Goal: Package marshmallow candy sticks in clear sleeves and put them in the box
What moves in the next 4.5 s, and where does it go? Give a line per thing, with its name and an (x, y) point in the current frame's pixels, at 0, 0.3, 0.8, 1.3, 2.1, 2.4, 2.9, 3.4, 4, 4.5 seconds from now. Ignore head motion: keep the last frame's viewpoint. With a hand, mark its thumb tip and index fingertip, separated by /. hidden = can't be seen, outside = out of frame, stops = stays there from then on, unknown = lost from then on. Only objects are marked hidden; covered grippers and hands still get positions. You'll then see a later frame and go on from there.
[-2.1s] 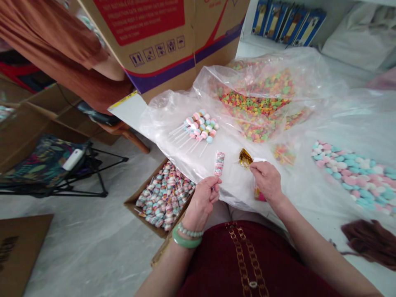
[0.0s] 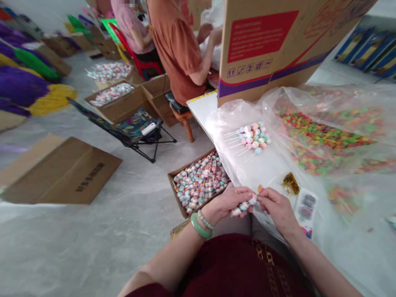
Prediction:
clear printed candy sleeve: (306, 212) (306, 212) (306, 207) (332, 218) (233, 172) (235, 169) (240, 163) (263, 147) (264, 156) (265, 165)
pastel marshmallow candy stick: hidden hidden hidden hidden hidden hidden (271, 169) (278, 171) (286, 170) (273, 178)
left hand: (255, 196)/(257, 203) (239, 212)/(242, 212) (210, 187)/(208, 183) (258, 192)/(258, 192) (235, 166)/(233, 169) unknown
right hand: (259, 197)/(261, 204) (240, 213)/(243, 221) (309, 212)/(319, 206) (343, 220)/(333, 217) (247, 149)/(248, 150) (249, 148)/(251, 150) (274, 187)/(274, 190) (281, 185)/(278, 190) (289, 184)/(285, 192) (281, 197)/(277, 199)

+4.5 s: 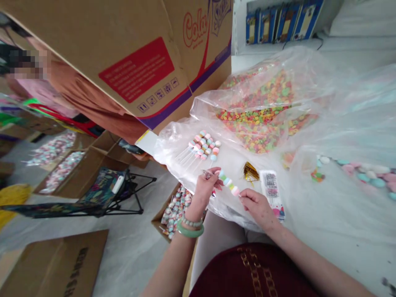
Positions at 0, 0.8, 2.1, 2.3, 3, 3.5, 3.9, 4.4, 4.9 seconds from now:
clear printed candy sleeve: (210, 179) (205, 197) (214, 194) (206, 199) (216, 203) (221, 205) (201, 195) (198, 194) (201, 194)
pastel marshmallow candy stick: (228, 183) (224, 199) (225, 199) (230, 197) (227, 192) (223, 189) (225, 198) stops
left hand: (221, 172)/(221, 169) (214, 189)/(215, 182) (217, 183)/(219, 183) (206, 184)/(209, 182) (218, 194)/(220, 196) (219, 196)/(223, 196) (195, 192)/(196, 193) (191, 191)/(193, 191) (195, 191)/(198, 192)
right hand: (241, 198)/(240, 202) (237, 214)/(236, 219) (234, 210)/(235, 214) (237, 213)/(239, 215) (229, 209)/(233, 209) (229, 206)/(231, 207) (241, 213)/(240, 215) (244, 215)/(238, 213) (244, 213)/(239, 212)

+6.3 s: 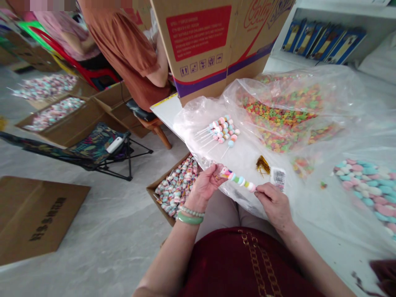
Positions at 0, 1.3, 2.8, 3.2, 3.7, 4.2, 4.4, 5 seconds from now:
clear printed candy sleeve: (221, 171) (218, 172) (221, 170) (226, 165) (227, 166) (219, 163) (221, 167) (227, 168)
pastel marshmallow candy stick: (243, 182) (241, 178) (239, 182) (237, 180) (237, 179) (234, 179) (236, 180) (237, 181)
left hand: (215, 166)/(219, 166) (216, 169)/(217, 170) (226, 167)/(228, 168) (233, 169)/(235, 168) (236, 171)/(237, 173) (225, 164)/(228, 162) (229, 166)/(231, 166) (236, 169)/(241, 173)
right hand: (257, 192)/(254, 194) (256, 191)/(253, 192) (253, 192)/(249, 193) (244, 196)/(242, 198) (244, 195)/(245, 195) (243, 193)/(244, 195) (245, 194)/(246, 195) (243, 195)/(242, 197)

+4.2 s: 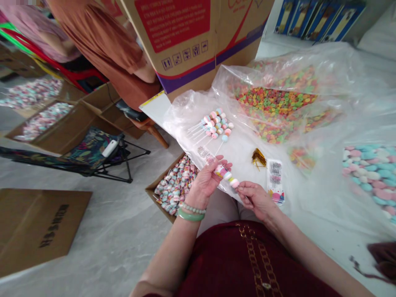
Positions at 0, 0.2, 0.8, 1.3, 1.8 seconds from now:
clear printed candy sleeve: (212, 161) (214, 164) (220, 165) (211, 162) (213, 164)
left hand: (218, 161)/(221, 158) (221, 163)/(224, 163) (229, 165)/(235, 169) (219, 159)/(223, 160) (220, 161)/(226, 165)

